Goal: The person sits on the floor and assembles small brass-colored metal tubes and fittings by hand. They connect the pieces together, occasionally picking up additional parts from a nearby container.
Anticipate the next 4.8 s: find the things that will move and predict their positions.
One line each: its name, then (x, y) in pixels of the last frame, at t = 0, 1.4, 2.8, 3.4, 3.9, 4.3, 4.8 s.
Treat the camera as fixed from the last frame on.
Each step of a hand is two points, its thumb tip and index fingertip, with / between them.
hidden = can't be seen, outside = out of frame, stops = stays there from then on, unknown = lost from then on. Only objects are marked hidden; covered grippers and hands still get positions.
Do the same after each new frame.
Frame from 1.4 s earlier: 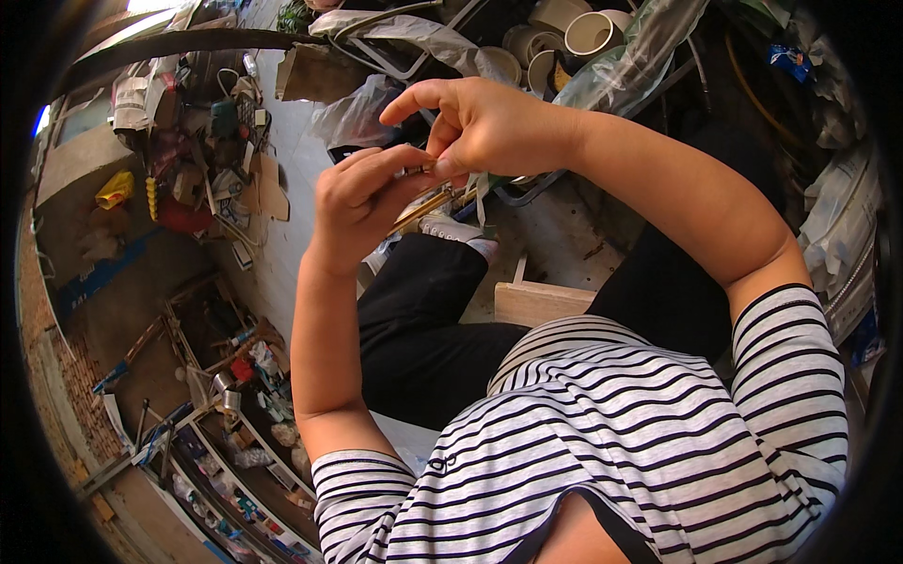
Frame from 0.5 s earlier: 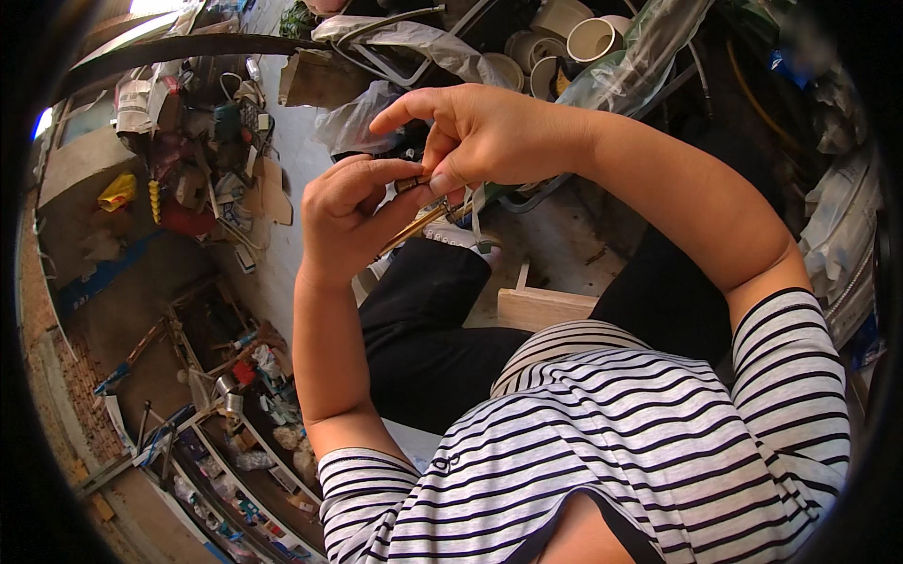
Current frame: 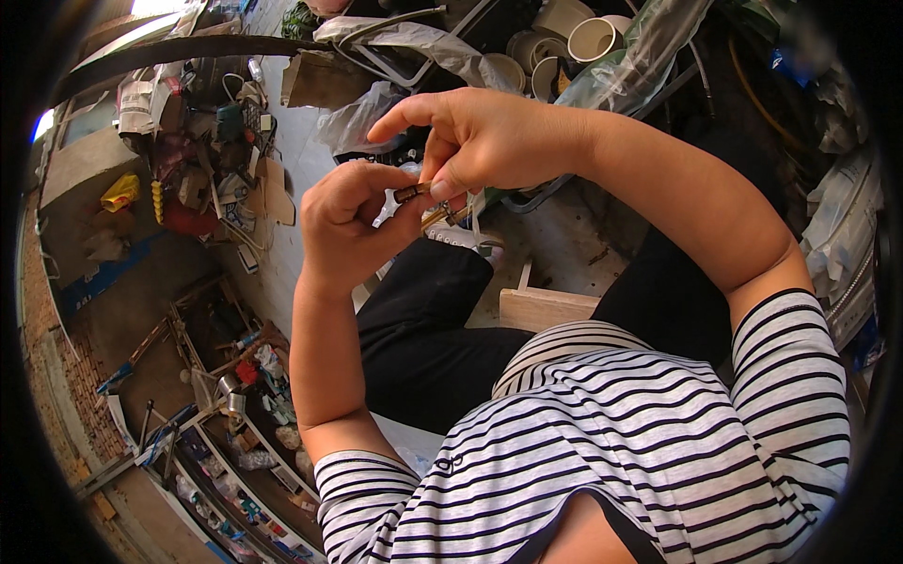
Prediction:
bundle of brass tubes in a clear plastic sleeve: (604, 85) (607, 76) (608, 79) (608, 79) (608, 79) (608, 79) (621, 74)
left hand: (411, 203)/(408, 179) (316, 199)/(340, 186) (415, 227)/(474, 195) (480, 227)/(492, 218) (493, 233)/(500, 230) stops
right hand: (439, 191)/(381, 142) (452, 184)/(408, 157) (492, 228)/(485, 228) (489, 225)/(486, 220) (492, 214)/(485, 209) (484, 109)/(478, 99) (513, 163)/(515, 157)

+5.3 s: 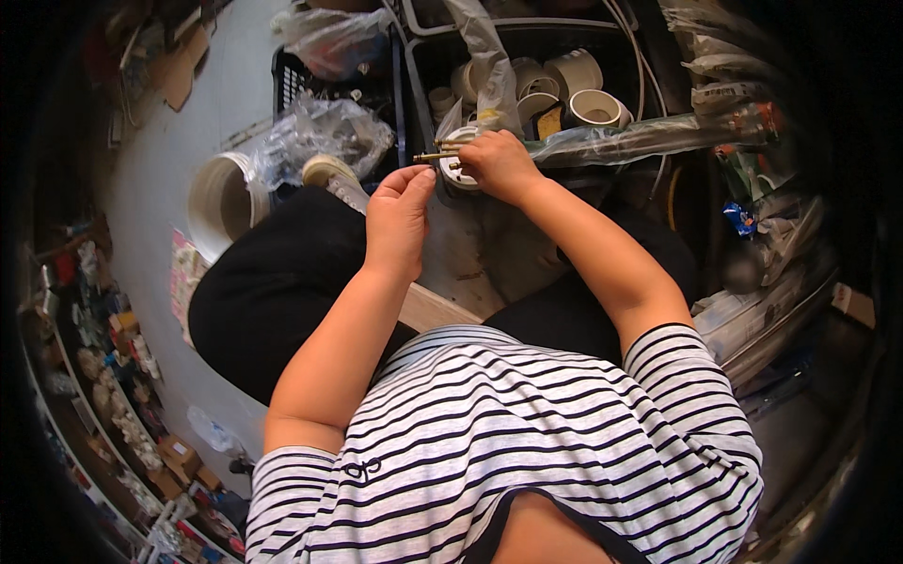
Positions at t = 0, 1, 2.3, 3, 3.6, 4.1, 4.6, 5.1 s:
bundle of brass tubes in a clear plastic sleeve: (607, 145) (638, 162) (632, 161) (625, 167) (641, 166) (633, 165) (629, 167) (618, 169)
small black O-ring: (459, 189) (475, 131) (484, 113) hidden hidden (476, 102) hidden hidden
left hand: (431, 172)/(432, 173) (463, 136)/(465, 118) (475, 123)/(469, 121) (477, 124)/(482, 122) (490, 78)/(485, 75) (462, 111)/(464, 99) (473, 126)/(471, 121) (501, 108)/(489, 105)
right hand: (471, 166)/(471, 164) (497, 149)/(498, 137) (494, 127)/(489, 115) (476, 117)/(474, 109) (495, 138)/(496, 124) (496, 131)/(494, 120) (489, 123)/(490, 113) (499, 108)/(490, 94)

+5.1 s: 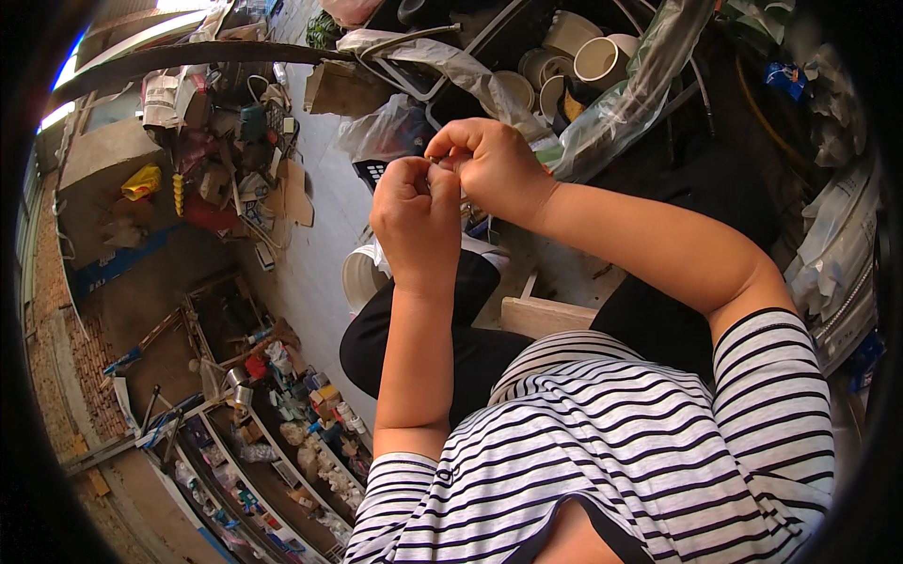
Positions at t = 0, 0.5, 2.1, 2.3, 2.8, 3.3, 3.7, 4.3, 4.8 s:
left hand: (438, 168)/(431, 172) (433, 163)/(430, 171) (427, 178)/(422, 169) (426, 179)/(423, 166) (421, 175)/(419, 168) (423, 177)/(416, 171) (428, 181)/(422, 163) (427, 180)/(418, 157) (426, 176)/(417, 150)
right hand: (449, 161)/(437, 156) (444, 162)/(435, 158) (446, 179)/(447, 171) (447, 180)/(447, 175) (448, 181)/(446, 176) (445, 173)/(446, 170) (448, 172)/(447, 169) (445, 165)/(414, 150) (440, 157)/(421, 144)

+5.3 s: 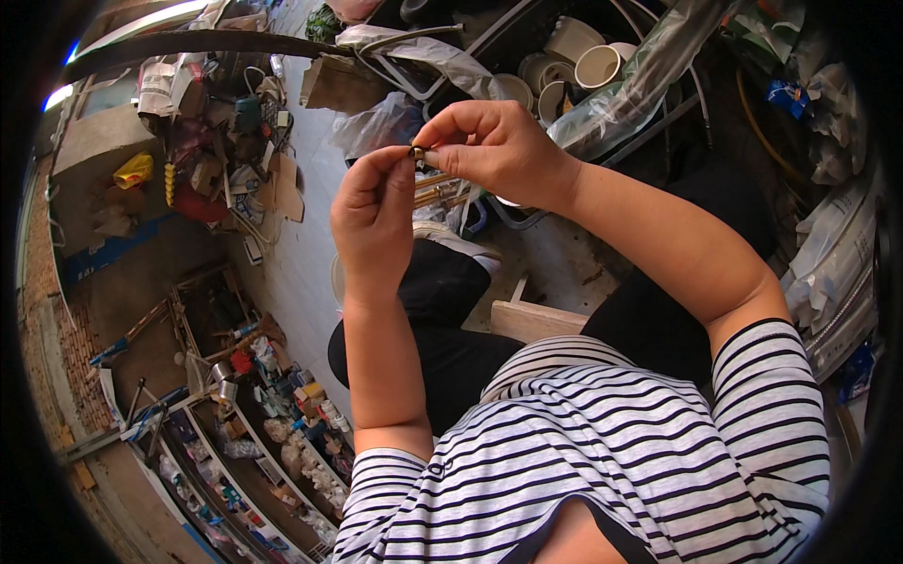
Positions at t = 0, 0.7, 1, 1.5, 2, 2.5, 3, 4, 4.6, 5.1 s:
bundle of brass tubes in a clear plastic sleeve: (595, 118) (592, 118) (589, 120) (592, 123) (594, 122) (593, 122) (597, 119) (590, 122) (582, 120) (564, 125)
small black O-ring: (413, 151) (416, 179) (416, 178) hidden hidden hidden hidden hidden hidden hidden
left hand: (408, 164)/(407, 151) (406, 189)/(406, 180) (407, 189)/(405, 179) (408, 175)/(400, 175) (416, 153)/(406, 154) (410, 169)/(403, 166) (312, 219)/(327, 211) (410, 185)/(431, 192) (417, 176)/(441, 183) (344, 216)/(383, 176)
right hand: (433, 158)/(419, 148) (439, 181)/(421, 174) (440, 181)/(422, 173) (432, 170)/(417, 159) (425, 148)/(414, 140) (424, 152)/(414, 138) (430, 147)/(432, 121) (448, 163)/(438, 177) (469, 197)/(458, 185) (440, 195)/(441, 181)

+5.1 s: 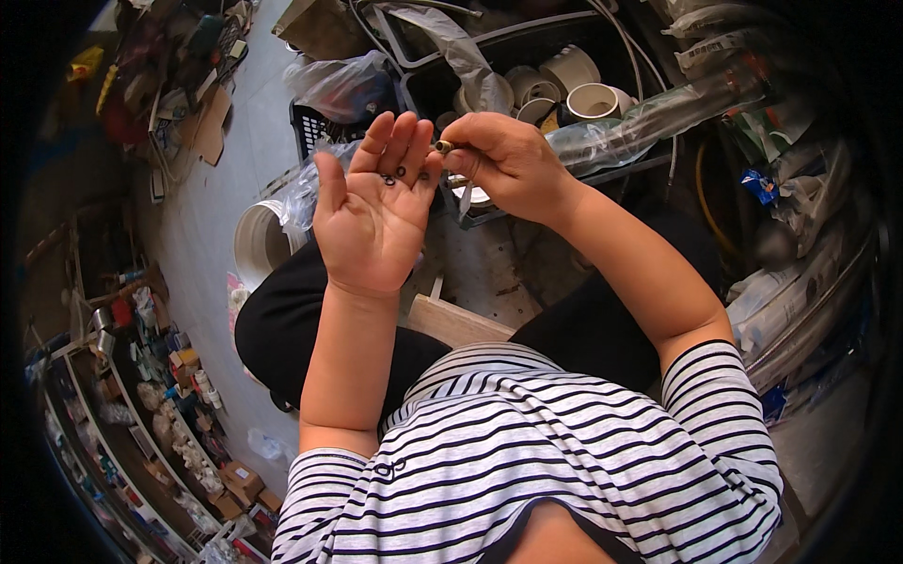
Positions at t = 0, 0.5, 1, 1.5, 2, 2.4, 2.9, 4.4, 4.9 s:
bundle of brass tubes in a clear plastic sleeve: (604, 142) (609, 139) (590, 141) (622, 144) (594, 141) (508, 127) (525, 122) (480, 119) (537, 107)
handful of small black O-rings: (399, 175) (378, 158) hidden hidden hidden hidden hidden hidden hidden
left hand: (322, 150)/(390, 119) (335, 122)/(378, 100) (287, 168)/(301, 171) (260, 212)/(281, 214) (282, 212)/(290, 216) (382, 266)/(385, 272) (424, 281)/(428, 285) (398, 270)/(401, 276) (387, 227)/(394, 237)
right hand: (447, 162)/(451, 148) (468, 98)/(460, 80) (459, 95)/(453, 82) (417, 72)/(418, 67) (450, 71)/(449, 65) (458, 54)/(451, 38) (465, 50)/(471, 48) (463, 65)/(463, 62) (434, 105)/(428, 96)

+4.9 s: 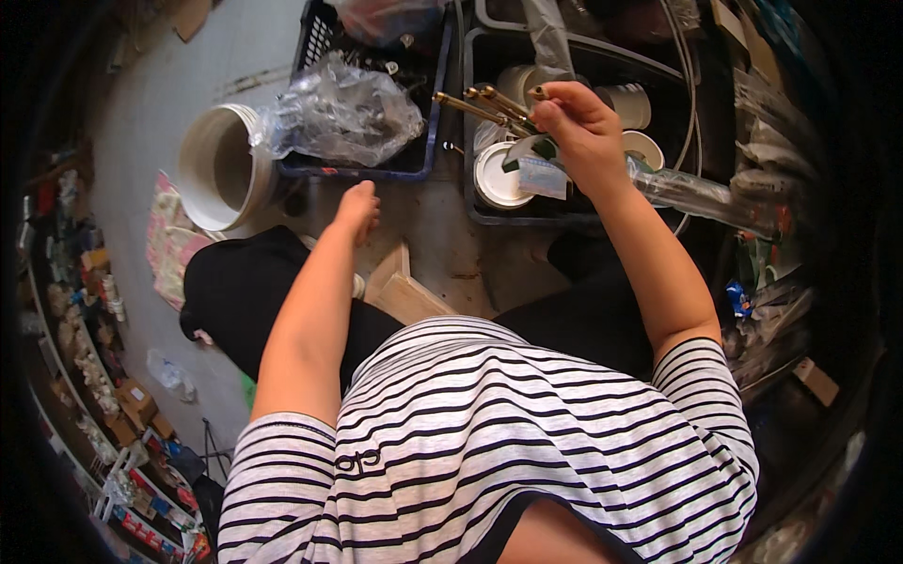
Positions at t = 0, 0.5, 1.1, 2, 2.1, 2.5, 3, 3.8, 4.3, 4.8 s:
bundle of brass tubes in a clear plastic sleeve: (646, 180) (653, 205) (677, 221) (716, 201) (713, 197) (705, 187) (707, 191) (708, 197) (698, 206) (698, 210)
small black O-ring: hidden hidden hidden (606, 77) (599, 76) (579, 71) (590, 63) (601, 63) hidden hidden
left hand: (372, 181)/(376, 195) (417, 246)/(424, 267) (545, 299)/(554, 290) (602, 73)/(595, 70) (594, 75)/(589, 69) (550, 69)/(557, 60) (567, 64)/(572, 54) (582, 75)/(590, 68) (606, 76)/(630, 75) (606, 67)/(611, 57)
right hand: (540, 105)/(534, 89) (510, 107)/(508, 91) (574, 111)/(565, 80) (612, 113)/(605, 81) (608, 112)/(602, 75) (599, 107)/(591, 66) (612, 92)/(597, 65) (618, 87)/(609, 69) (601, 71)/(602, 53) (621, 82)/(638, 59)

